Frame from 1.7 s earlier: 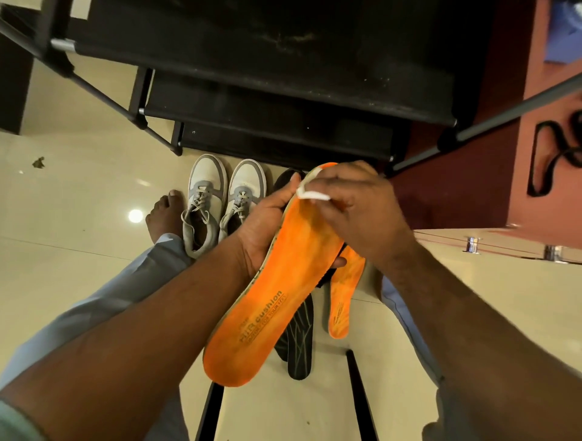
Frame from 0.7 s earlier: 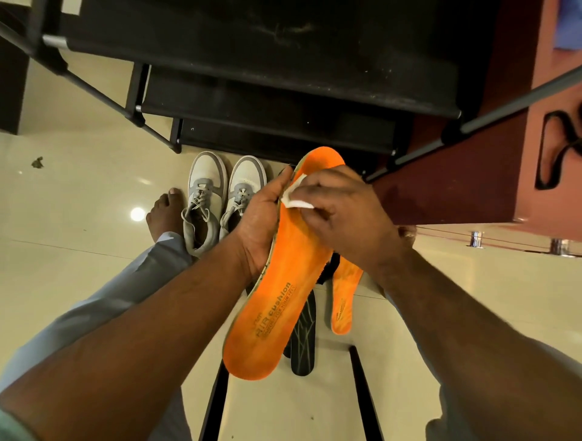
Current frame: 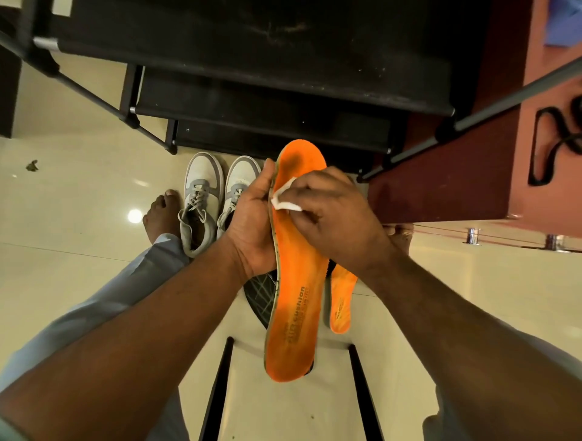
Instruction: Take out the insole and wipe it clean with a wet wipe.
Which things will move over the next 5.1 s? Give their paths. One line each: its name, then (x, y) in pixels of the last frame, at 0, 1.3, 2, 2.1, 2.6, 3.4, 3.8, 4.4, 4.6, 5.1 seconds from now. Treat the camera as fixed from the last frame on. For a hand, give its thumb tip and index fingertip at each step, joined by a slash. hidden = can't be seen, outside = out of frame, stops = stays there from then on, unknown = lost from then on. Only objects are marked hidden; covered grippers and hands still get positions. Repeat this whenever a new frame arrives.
orange insole: (299, 261) (312, 243) (316, 246) (312, 252) (313, 240) (311, 251) stops
folded white wet wipe: (284, 198) (313, 181) (311, 187) (290, 194) (304, 188) (285, 205) (282, 205) (279, 210) (290, 205) (284, 210)
left hand: (270, 162)/(328, 182) (256, 151)/(315, 162) (258, 160)/(305, 164) (250, 156)/(307, 161) (248, 154)/(302, 161) (243, 151)/(301, 160) (243, 152)/(299, 160) (247, 153)/(302, 158) (247, 154)/(301, 159) (243, 151)/(298, 156)
right hand: (288, 205)/(279, 197) (319, 189)/(309, 174) (313, 190)/(306, 177) (294, 198)/(285, 184) (306, 192)/(296, 178) (295, 212)/(282, 203) (290, 215)/(279, 207) (288, 219)/(276, 211) (298, 212)/(285, 203) (291, 220)/(279, 213)

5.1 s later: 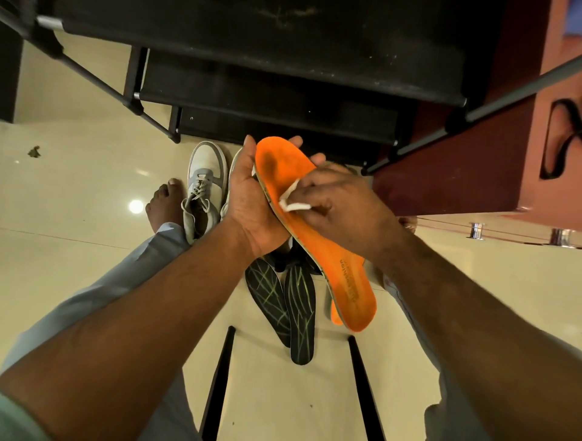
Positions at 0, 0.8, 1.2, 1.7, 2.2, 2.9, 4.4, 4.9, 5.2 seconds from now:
orange insole: (314, 240) (317, 230) (319, 230) (317, 221) (302, 213) (309, 218) (309, 221) (302, 224) (303, 229)
folded white wet wipe: (291, 199) (311, 187) (314, 186) (351, 166) (333, 175) (319, 174) (309, 180) (288, 191) (284, 195)
left hand: (250, 138)/(305, 145) (252, 136)/(304, 141) (252, 136)/(302, 141) (238, 129)/(292, 133) (243, 132)/(319, 143) (259, 137)/(327, 153) (267, 146)/(325, 160) stops
right hand: (297, 210)/(285, 202) (314, 194)/(303, 185) (317, 193)/(307, 182) (343, 163)/(341, 156) (320, 172)/(318, 167) (325, 185)/(316, 172) (312, 187)/(301, 176) (295, 194)/(285, 187) (289, 196)/(278, 191)

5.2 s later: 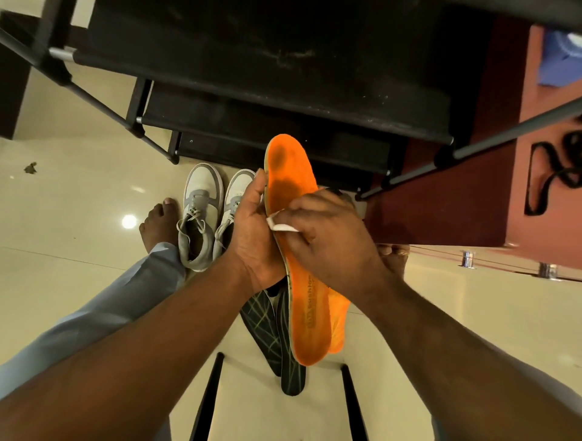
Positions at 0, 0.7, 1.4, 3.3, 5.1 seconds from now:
orange insole: (297, 258) (306, 263) (299, 279) (290, 234) (293, 234)
folded white wet wipe: (279, 225) (294, 210) (302, 228) (304, 231) (322, 212)
left hand: (262, 173)/(318, 189) (275, 180)/(334, 197) (294, 184)/(342, 214) (270, 173)/(309, 200) (284, 186)/(312, 213)
right hand: (284, 226)/(273, 220) (297, 212)/(287, 205) (301, 231)/(287, 225) (301, 235)/(291, 232) (323, 215)/(310, 206)

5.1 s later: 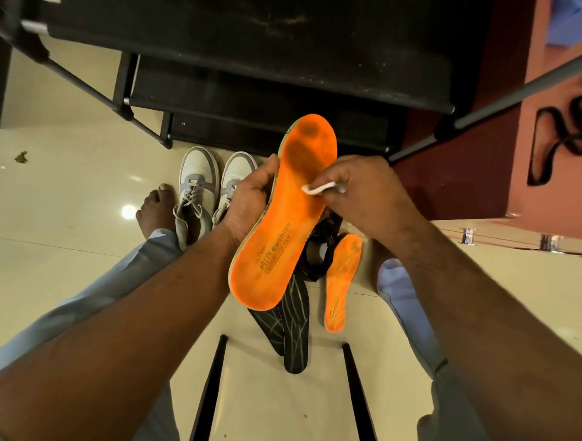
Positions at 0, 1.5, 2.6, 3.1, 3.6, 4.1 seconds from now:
orange insole: (288, 211) (303, 236) (297, 228) (291, 218) (287, 210) (308, 236)
folded white wet wipe: (318, 188) (309, 211) (304, 227) (306, 213) (304, 212) (328, 184)
left hand: (278, 163)/(307, 188) (270, 159)/(330, 180) (260, 160)/(321, 179) (248, 156)/(313, 176) (242, 155)/(309, 174) (285, 162)/(340, 199)
right hand: (319, 191)/(306, 183) (295, 208)/(298, 200) (289, 224)/(291, 217) (297, 215)/(300, 222) (295, 218)/(289, 218) (325, 187)/(314, 184)

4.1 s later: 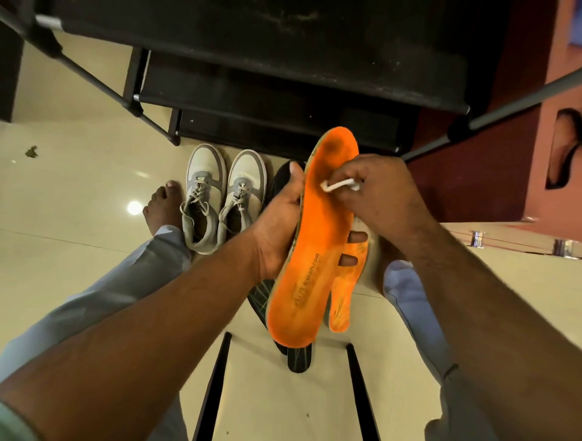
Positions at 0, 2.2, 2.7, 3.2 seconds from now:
orange insole: (317, 236) (288, 204) (287, 188) (286, 172)
folded white wet wipe: (338, 185) (315, 231) (321, 218) (337, 172)
left hand: (296, 161)/(349, 199) (243, 155)/(302, 170) unknown
right hand: (335, 187)/(324, 184) (302, 231)/(301, 223) (306, 222)/(304, 211) (326, 171)/(326, 159)

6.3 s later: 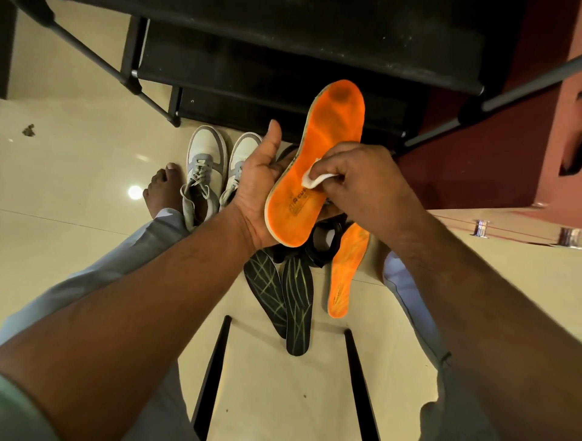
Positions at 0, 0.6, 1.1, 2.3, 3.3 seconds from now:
orange insole: (312, 161) (301, 161) (302, 159) (295, 159) (296, 160)
folded white wet wipe: (316, 177) (306, 208) (323, 171) (300, 212) (308, 207)
left hand: (282, 117)/(329, 153) (259, 122)/(326, 145) (290, 132)/(330, 143) (245, 125)/(316, 139) (246, 128)/(314, 139)
right hand: (321, 177)/(304, 171) (307, 209)/(292, 204) (318, 175)/(313, 169) (286, 210)/(285, 200) (292, 205)/(286, 195)

